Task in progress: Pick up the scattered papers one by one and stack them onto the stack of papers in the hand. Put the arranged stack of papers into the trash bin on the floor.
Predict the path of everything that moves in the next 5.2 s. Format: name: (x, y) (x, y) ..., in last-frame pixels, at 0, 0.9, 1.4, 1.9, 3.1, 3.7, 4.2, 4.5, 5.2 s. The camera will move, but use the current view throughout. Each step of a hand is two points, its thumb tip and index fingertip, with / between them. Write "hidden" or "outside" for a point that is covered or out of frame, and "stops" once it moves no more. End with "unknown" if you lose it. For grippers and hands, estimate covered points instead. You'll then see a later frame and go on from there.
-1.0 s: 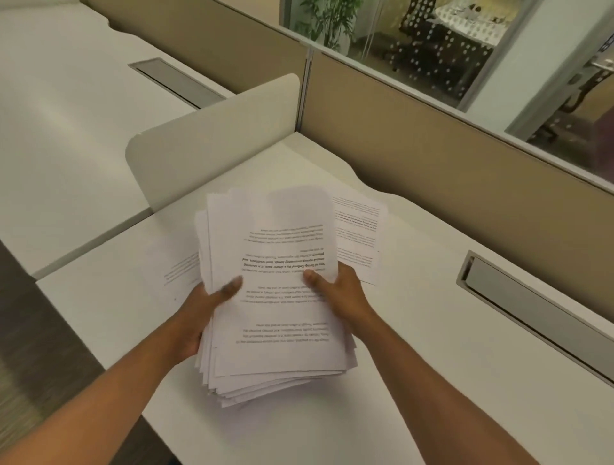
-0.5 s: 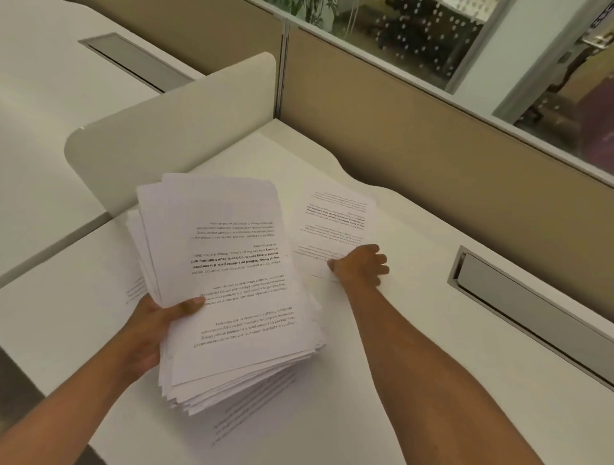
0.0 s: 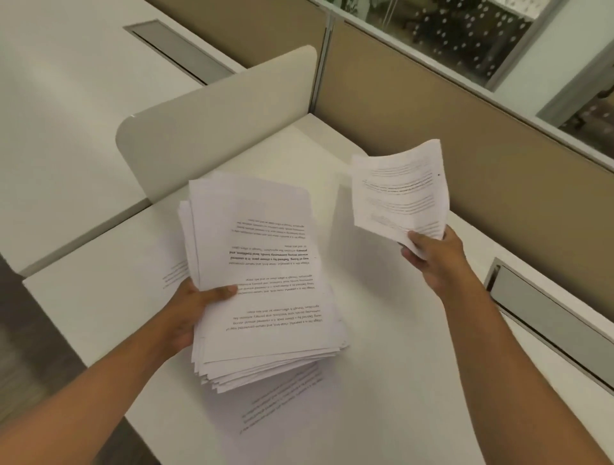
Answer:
stack of printed papers: (261, 280) (239, 309) (140, 323) (121, 335) (182, 315) (246, 350) (267, 342) (281, 262) (281, 243)
printed paper sheet: (400, 194) (244, 285) hidden hidden hidden hidden hidden hidden hidden
printed sheet with bullet list: (167, 273) (199, 275) (214, 276) (230, 269) (163, 284) hidden hidden hidden hidden
printed paper sheet: (276, 405) (276, 405) (276, 405) (276, 405) (254, 381) (264, 339) (278, 326) hidden hidden
left hand: (239, 290)/(240, 269) (194, 314)/(203, 294) (102, 365)/(106, 325) (81, 383)/(100, 336) (171, 345)/(179, 334) (199, 362)/(210, 346) (215, 343)/(227, 335) (239, 302)/(234, 267) (248, 272)/(220, 230)
right hand: (409, 236)/(418, 219) (278, 281)/(273, 270) (232, 267)/(242, 286) (247, 294)/(298, 269) (278, 281)/(291, 281) (267, 247)/(284, 246) (302, 335)/(296, 312) (313, 278)/(320, 252) (308, 276)/(318, 249)

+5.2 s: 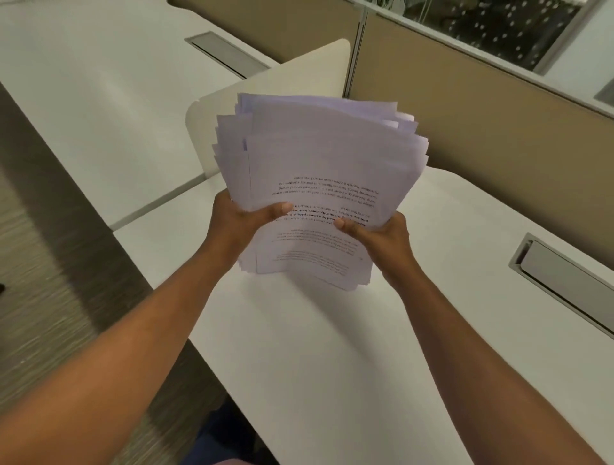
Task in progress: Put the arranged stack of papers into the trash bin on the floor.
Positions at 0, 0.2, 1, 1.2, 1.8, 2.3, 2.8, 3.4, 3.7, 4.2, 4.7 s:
stack of printed papers: (317, 190) (314, 196) (321, 200) (319, 210) (323, 204) (302, 215) (301, 228) (335, 240) (315, 316) outside outside
left hand: (291, 205)/(268, 179) (283, 218)/(266, 186) (297, 218)/(273, 193) (295, 241)/(277, 211) (293, 231)/(278, 206) (290, 236)/(288, 202) (291, 228)/(288, 198) (298, 253)/(302, 230) (290, 302)/(297, 289) outside/(255, 464) outside
right hand: (338, 220)/(348, 201) (347, 220)/(360, 196) (345, 217)/(357, 202) (336, 243)/(348, 221) (350, 227)/(378, 197) (322, 175)/(377, 71) (279, 210)/(297, 110) (368, 263)/(379, 242) (352, 339)/(364, 310) outside outside

